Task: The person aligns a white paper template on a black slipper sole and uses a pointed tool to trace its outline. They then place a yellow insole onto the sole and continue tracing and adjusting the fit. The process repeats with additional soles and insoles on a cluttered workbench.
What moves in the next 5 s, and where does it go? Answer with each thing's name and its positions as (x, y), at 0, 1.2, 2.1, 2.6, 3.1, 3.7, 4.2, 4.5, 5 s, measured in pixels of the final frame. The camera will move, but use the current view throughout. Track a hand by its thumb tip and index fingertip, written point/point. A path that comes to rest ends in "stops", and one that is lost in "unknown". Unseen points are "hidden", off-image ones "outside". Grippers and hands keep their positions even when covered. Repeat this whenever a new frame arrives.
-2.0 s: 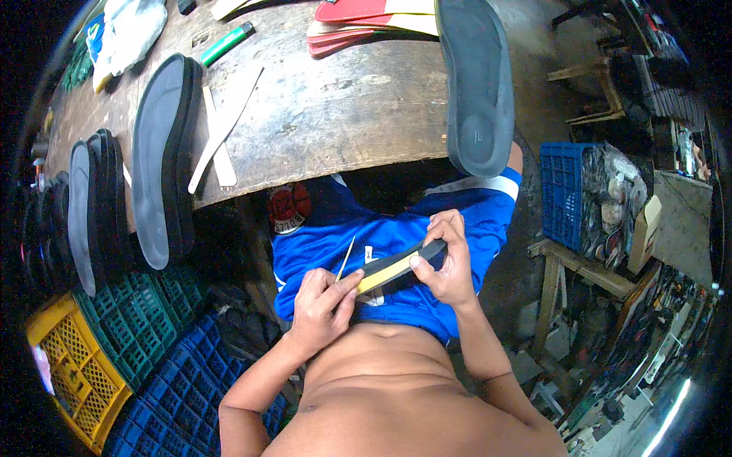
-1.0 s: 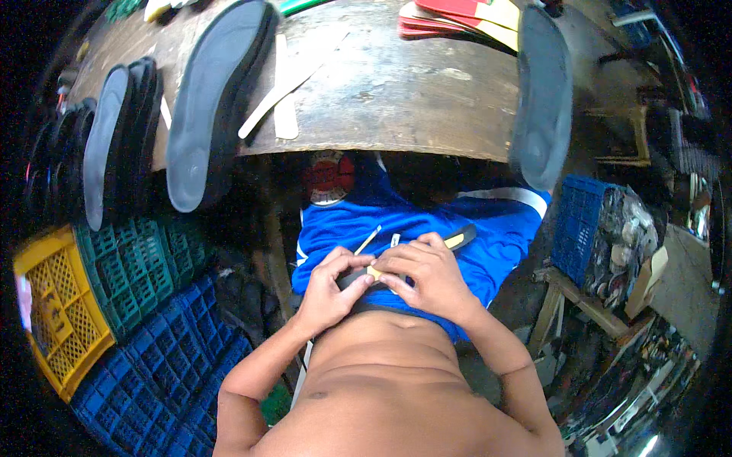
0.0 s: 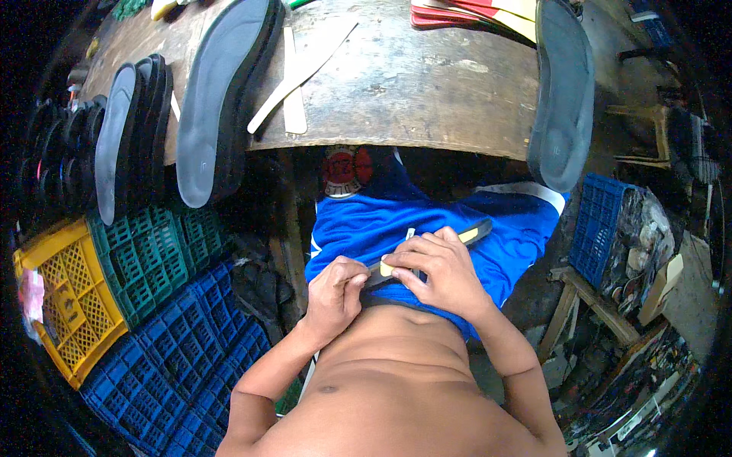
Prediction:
black slipper sole: (417, 256) (430, 252) (462, 275) (446, 246) (377, 251) (382, 264) stops
thin pointed tracing tool: (366, 272) (368, 227) (267, 58) (257, 49) (175, 127) (323, 218) (316, 226) (333, 241) (318, 232)
yellow and white template strip: (426, 252) (427, 244) (389, 113) (357, 28) stops
yellow and white template strip: (293, 86) (293, 86) (302, 55) (307, 39) (308, 91) (374, 255) (376, 259) (386, 256) (375, 258)
left hand: (362, 273)/(361, 273) (394, 263)/(389, 247) (295, 97)/(281, 60) (290, 84)/(277, 56) (237, 146)/(224, 145) (331, 260)/(329, 256) (337, 269)/(331, 248) (336, 270)/(334, 264) (334, 276)/(326, 251)
right hand: (396, 274)/(390, 263) (465, 252)/(468, 217) (505, 286)/(528, 241) (454, 267)/(486, 236) (334, 269)/(314, 230) (420, 271)/(419, 240) (409, 268)/(414, 246) (415, 268)/(423, 248) (419, 266)/(424, 247)

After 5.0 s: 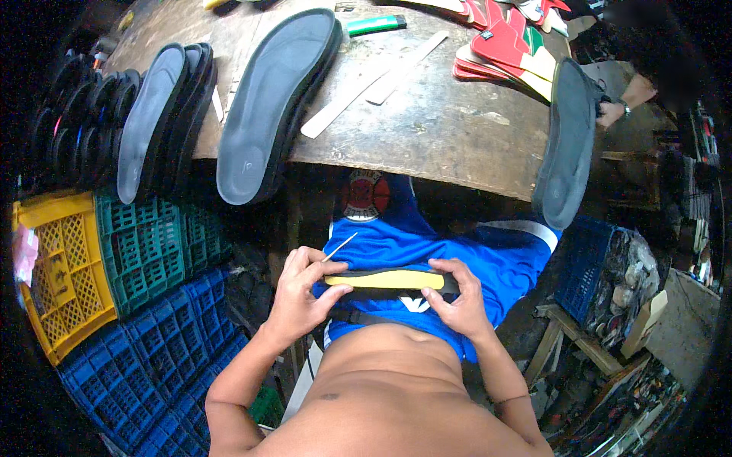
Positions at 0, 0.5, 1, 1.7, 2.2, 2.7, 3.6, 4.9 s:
black slipper sole: (389, 288) (386, 289) (383, 290) (383, 286) (375, 287) (373, 278) (370, 272) (566, 128)
black slipper sole: (270, 103) (270, 103) (270, 103) (270, 103) (270, 103) (270, 103) (270, 103) (282, 90)
thin pointed tracing tool: (337, 249) (326, 241) (323, 242) (321, 244) (288, 244) (388, 281) (392, 238) (208, 146)
yellow and white template strip: (387, 279) (391, 279) (388, 279) (383, 277) (364, 275) (350, 271) (349, 268) (253, 187)
left hand: (347, 292)/(343, 267) (349, 284)/(338, 259) (342, 285)/(334, 263) (337, 283)/(329, 270) (310, 272)/(304, 233) (399, 277)/(403, 274) (394, 284)/(402, 256) (286, 197)/(216, 154)
right hand: (425, 290)/(431, 273) (430, 289)/(436, 276) (422, 293)/(428, 277) (421, 288)/(438, 271) (404, 280)/(421, 272) (404, 277)/(418, 267) (402, 284)/(417, 262) (534, 207)/(559, 186)

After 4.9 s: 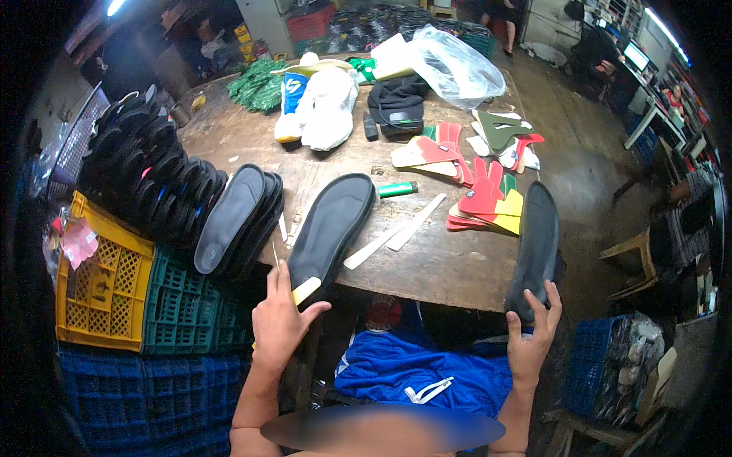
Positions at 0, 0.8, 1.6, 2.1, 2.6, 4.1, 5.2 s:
black slipper sole: (331, 228) (415, 363) (432, 378) (418, 372) (409, 370) (411, 377) (417, 373)
thin pointed tracing tool: (276, 256) (359, 351) (395, 329) (375, 335) (357, 343) (361, 350) (374, 351)
yellow and white template strip: (300, 295) (312, 370) (400, 369) (402, 367) (396, 367) (403, 375) (417, 378)
left hand: (326, 306)/(280, 264) (321, 372)/(344, 365) (398, 354)/(406, 349) (386, 368)/(389, 348) (367, 372)/(373, 358) (369, 374)/(371, 365) (380, 379)/(381, 370)
right hand: (506, 314)/(527, 295) (444, 369)/(482, 322) (447, 388)/(467, 361) (439, 360)/(458, 353) (435, 353)/(455, 344) (442, 363)/(464, 359) (396, 386)/(396, 364)

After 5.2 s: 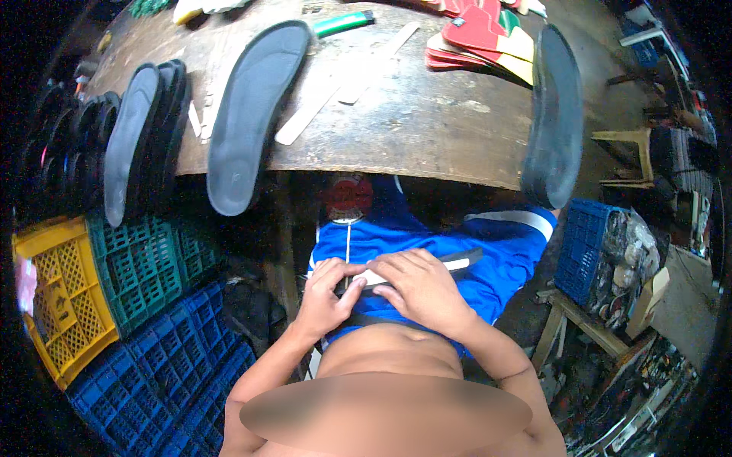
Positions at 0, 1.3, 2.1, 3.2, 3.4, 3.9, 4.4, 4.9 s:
black slipper sole: (406, 272) (398, 273) (406, 277) (372, 267) (383, 283) (360, 270) (359, 274) (372, 281)
thin pointed tracing tool: (348, 247) (339, 282) (361, 245) hidden hidden (353, 202) (335, 224) (338, 248)
yellow and white template strip: (379, 64) (379, 64) (379, 64) (395, 44) (397, 42) (349, 257) (355, 264) (375, 281)
yellow and white template strip: (406, 272) (404, 270) (399, 249) (403, 105) stops
left hand: (362, 283)/(360, 271) (339, 286)/(339, 287) (357, 261)/(356, 256) (380, 49)/(382, 42) (376, 48)/(379, 38) (341, 256)/(337, 254) (339, 266)/(338, 252) (350, 286)/(343, 263)
right hand: (383, 291)/(377, 263) (380, 290)/(373, 264) (454, 279)/(450, 263) (397, 292)/(387, 250) (372, 292)/(356, 259) (367, 281)/(377, 234) (373, 275)/(371, 256) (402, 293)/(403, 285)

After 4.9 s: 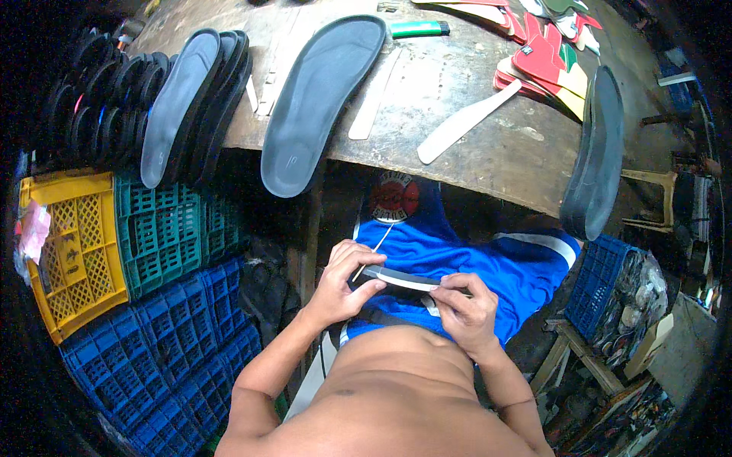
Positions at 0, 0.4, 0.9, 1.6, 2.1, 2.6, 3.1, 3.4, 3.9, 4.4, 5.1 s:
black slipper sole: (406, 283) (412, 288) (413, 292) (418, 293) (420, 293) (420, 289) (421, 288) (421, 287) (421, 286) (419, 285) (582, 278)
thin pointed tracing tool: (377, 246) (383, 249) (381, 256) (379, 262) (369, 263) (350, 260) (446, 292) (442, 289) (446, 289) (437, 293) (328, 191)
yellow and white template strip: (409, 283) (418, 287) (422, 289) (424, 290) (420, 289) (411, 291) (401, 284) (401, 283) (401, 283) (399, 280) (356, 212)
left hand: (383, 285)/(380, 262) (385, 285)/(385, 266) (388, 293)/(385, 271) (391, 290)/(382, 277) (380, 289)/(367, 281) (359, 287)/(359, 264) (446, 307)/(449, 301) (437, 298)/(442, 296) (441, 298)/(443, 295) (441, 296)/(449, 286) (344, 209)/(340, 205)
right hand: (432, 299)/(435, 291) (435, 303)/(435, 295) (437, 304)/(438, 297) (449, 306)/(453, 299) (457, 301)/(472, 281) (443, 300)/(458, 293) (437, 299)/(456, 291) (435, 298)/(455, 290) (436, 298)/(456, 288) (437, 297)/(456, 288) (574, 365)/(605, 348)

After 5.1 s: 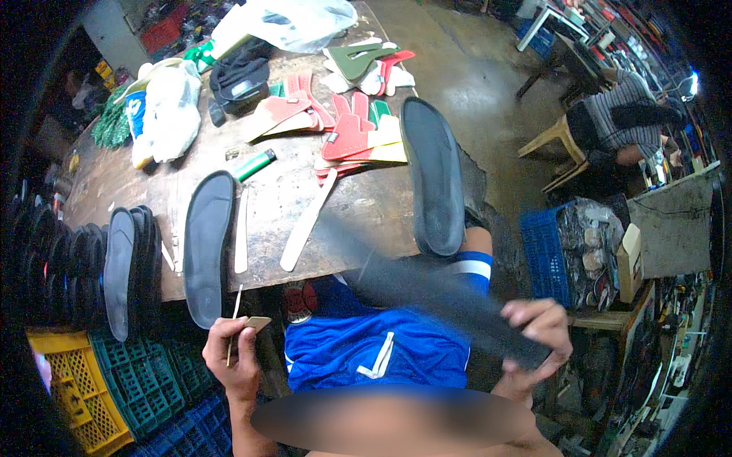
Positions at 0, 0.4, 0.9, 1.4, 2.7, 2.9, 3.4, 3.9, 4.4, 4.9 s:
black slipper sole: (435, 295) (432, 163) stops
black slipper sole: (208, 247) (208, 247) (202, 247) (362, 350) (353, 353) (348, 357) (349, 354) (352, 352) (350, 354) (363, 350)
thin pointed tracing tool: (234, 316) (227, 299) (249, 333) (271, 361) hidden hidden (284, 186) (278, 186) (272, 186) (342, 330)
yellow and white template strip: (256, 324) (247, 317) (171, 317) (274, 334) (341, 236) stops
yellow and white template strip: (308, 221) (308, 221) (308, 221) (308, 221) (298, 194) (294, 197) (295, 202) (299, 209) (289, 201) (356, 344)
left hand: (250, 325)/(247, 323) (250, 315)/(242, 306) (203, 313)/(177, 297) (283, 378)/(282, 334) (287, 222)/(283, 202) (280, 223)/(279, 202) (293, 222)/(286, 204) (300, 215)/(294, 200) (284, 209)/(279, 201) (353, 360)/(342, 354)
right hand: (484, 361)/(510, 329) (415, 240)/(436, 197) (437, 284)/(449, 265) (403, 328)/(425, 298) (382, 323)/(394, 302) (382, 322)/(388, 300) (383, 318)/(387, 299) (385, 319)/(389, 301) (385, 321)/(387, 302) (377, 343)/(381, 305)

